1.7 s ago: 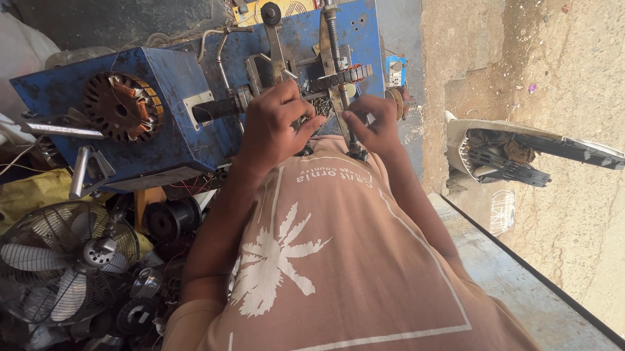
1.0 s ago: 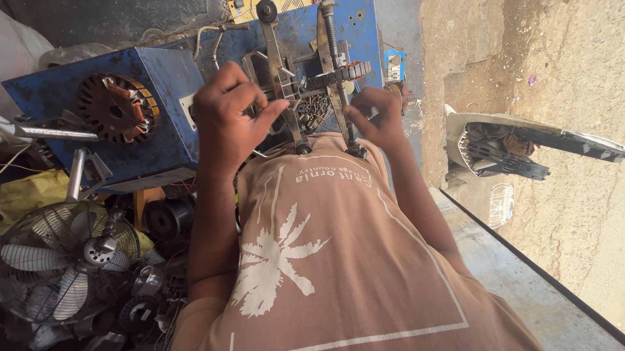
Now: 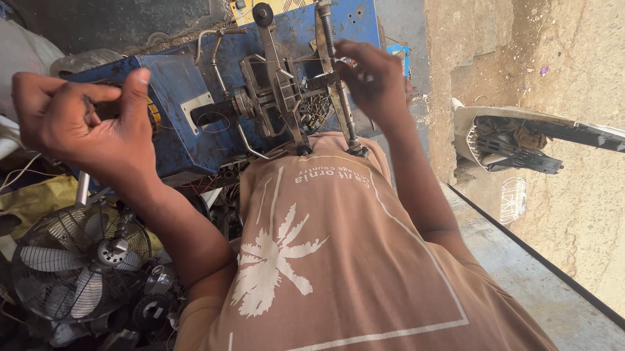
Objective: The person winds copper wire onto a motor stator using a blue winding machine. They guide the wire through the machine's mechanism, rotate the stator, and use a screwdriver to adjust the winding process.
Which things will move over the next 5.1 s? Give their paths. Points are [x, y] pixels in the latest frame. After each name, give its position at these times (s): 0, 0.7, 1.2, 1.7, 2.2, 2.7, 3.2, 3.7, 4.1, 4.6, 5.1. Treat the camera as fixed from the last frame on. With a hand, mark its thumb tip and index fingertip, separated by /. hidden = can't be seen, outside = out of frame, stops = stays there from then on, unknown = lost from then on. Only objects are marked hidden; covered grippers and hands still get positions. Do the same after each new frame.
thin copper wire: [239, 68] [338, 103] [337, 115] [358, 115] [350, 118] [367, 114] [302, 106] [313, 110] [267, 95] [217, 106] [177, 113]
left hand: [150, 77]/[115, 105] [321, 115]/[327, 109] [343, 123]/[330, 85] [360, 121]/[349, 113] [347, 107]/[340, 109] [350, 109]/[344, 114] [280, 108]/[260, 111] [276, 110]/[258, 112] [200, 117]/[180, 117] [119, 131]/[107, 133] [79, 141]/[67, 152]
right hand: [338, 68]/[341, 62] [355, 108]/[360, 115] [327, 121]/[326, 114] [365, 121]/[366, 118] [351, 128]/[354, 126] [352, 121]/[352, 122] [325, 112]/[325, 103] [342, 109]/[353, 107] [335, 85]/[342, 80] [328, 89]/[331, 85] [317, 101]/[322, 98]

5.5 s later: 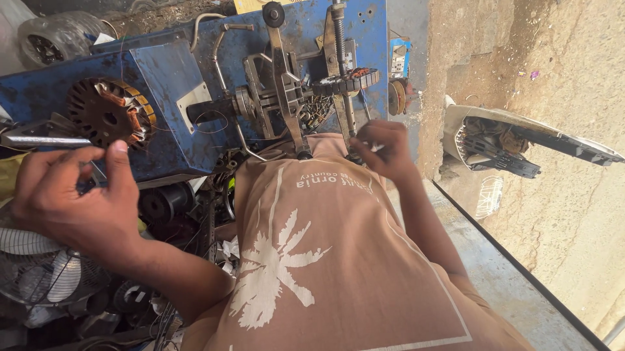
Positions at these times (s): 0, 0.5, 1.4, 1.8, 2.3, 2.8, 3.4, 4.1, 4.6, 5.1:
thin copper wire: [234, 142] [342, 145] [344, 78] [321, 84] [290, 75] [333, 103] [331, 111] [326, 56] [327, 98] [303, 128]
left hand: [124, 150]/[102, 153] [351, 131]/[328, 130] [334, 64]/[336, 52] [289, 59]/[278, 65] [275, 122]/[298, 88] [333, 92]/[321, 86] [326, 116]/[314, 117] unknown
right hand: [351, 134]/[359, 139] [331, 169]/[341, 167] [347, 118]/[346, 108] [342, 122]/[339, 116] [328, 138]/[324, 131] [304, 135]/[288, 127] [337, 109]/[341, 96] [343, 64]/[345, 48] [351, 107]/[357, 110] [342, 117]/[348, 116]

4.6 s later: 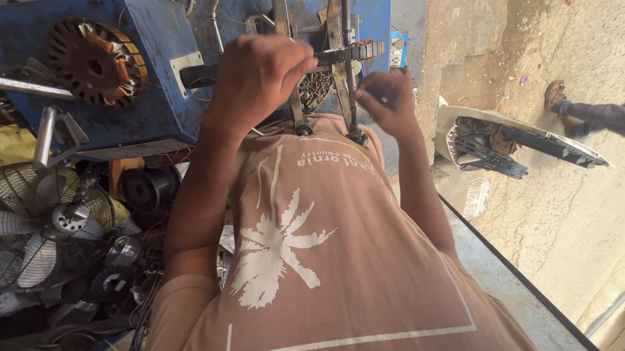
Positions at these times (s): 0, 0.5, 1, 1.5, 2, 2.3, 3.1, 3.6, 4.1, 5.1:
thin copper wire: [334, 74] [306, 106] [351, 61] [351, 70] [353, 92] [351, 80] [357, 22] [352, 71] [339, 71] [347, 63]
left hand: [316, 62]/[302, 59] [271, 107]/[260, 106] [356, 40]/[351, 12] [348, 40]/[351, 18] [351, 98]/[352, 79] [346, 76]/[339, 69] unknown
right hand: [356, 89]/[361, 93] [346, 98]/[352, 97] [344, 94]/[351, 93] [351, 96]/[357, 98] [352, 98]/[357, 99] [353, 89]/[354, 91] [379, 58]/[369, 49] [352, 26]/[350, 35] [348, 89]/[347, 77] [348, 31]/[350, 31]

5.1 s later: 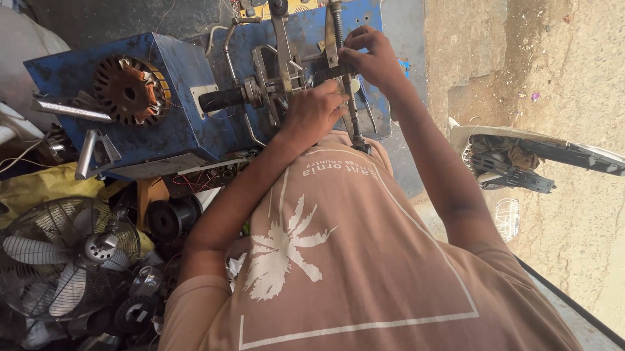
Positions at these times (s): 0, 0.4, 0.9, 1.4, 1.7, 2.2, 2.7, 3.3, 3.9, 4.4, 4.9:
thin copper wire: [343, 78] [341, 87] [349, 89] [343, 33] [344, 43] [340, 90] [347, 57] [346, 70] [352, 77] [344, 43] [345, 89]
left hand: [347, 108]/[345, 102] [333, 112]/[331, 112] [341, 100]/[334, 99] [327, 16]/[320, 23] [336, 52]/[327, 53] [332, 101]/[328, 104] [342, 35]/[334, 31] [344, 85]/[334, 86] [347, 70]/[342, 72] [333, 37]/[323, 42] [340, 111]/[336, 113]
right hand: [342, 51]/[344, 52] [350, 71]/[348, 62] [345, 103]/[347, 92] [365, 71]/[362, 69] [356, 34]/[347, 56] [347, 99]/[348, 88] [354, 83]/[356, 86] [350, 49]/[347, 59] [352, 92]/[355, 90] [359, 49]/[348, 65] [355, 60]/[357, 62]

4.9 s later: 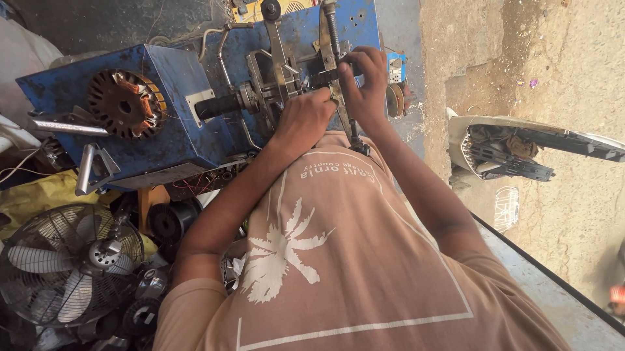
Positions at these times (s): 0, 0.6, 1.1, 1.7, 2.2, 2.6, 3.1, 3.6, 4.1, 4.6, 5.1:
thin copper wire: [336, 88] [344, 95] [333, 49] [339, 88] [343, 65] [336, 48] [341, 76] [340, 92] [350, 68] [338, 44] [335, 95]
left hand: [332, 111]/[328, 113] [334, 94]/[332, 97] [322, 40]/[314, 42] [334, 115]/[331, 114] [345, 41]/[334, 39] [330, 35]/[320, 32] [344, 109]/[344, 99] [334, 124]/[331, 120] [355, 51]/[346, 47] [330, 39]/[319, 36] [332, 108]/[329, 111]
right hand: [345, 58]/[347, 60] [346, 104]/[348, 95] [350, 67]/[344, 68] [346, 77]/[345, 71] [347, 83]/[349, 86] [356, 66]/[348, 65] [338, 54]/[341, 60] [350, 77]/[344, 70] [351, 86]/[351, 88] [352, 50]/[344, 62] [346, 93]/[344, 85]

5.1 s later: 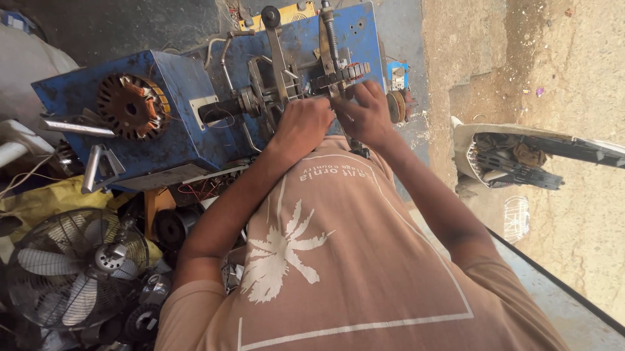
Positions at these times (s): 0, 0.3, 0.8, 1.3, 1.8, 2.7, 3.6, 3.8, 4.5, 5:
thin copper wire: [331, 101] [346, 74] [333, 53] [333, 103] [338, 49] [346, 93] [314, 79] [315, 79] [323, 85] [331, 111]
left hand: [328, 114]/[325, 117] [343, 55]/[335, 58] [325, 52]/[316, 56] [333, 117]/[327, 118] [323, 38]/[317, 36] [352, 133]/[354, 125] [312, 80]/[304, 80] [314, 89]/[307, 85] [319, 92]/[314, 86] [320, 119]/[315, 112]
right hand: [342, 99]/[339, 92] [346, 94]/[350, 93] [345, 52]/[340, 70] [343, 107]/[342, 96] [354, 76]/[353, 75] [338, 54]/[341, 65] [324, 82]/[323, 77] [321, 75]/[321, 72] [332, 76]/[331, 75] [348, 109]/[349, 107]

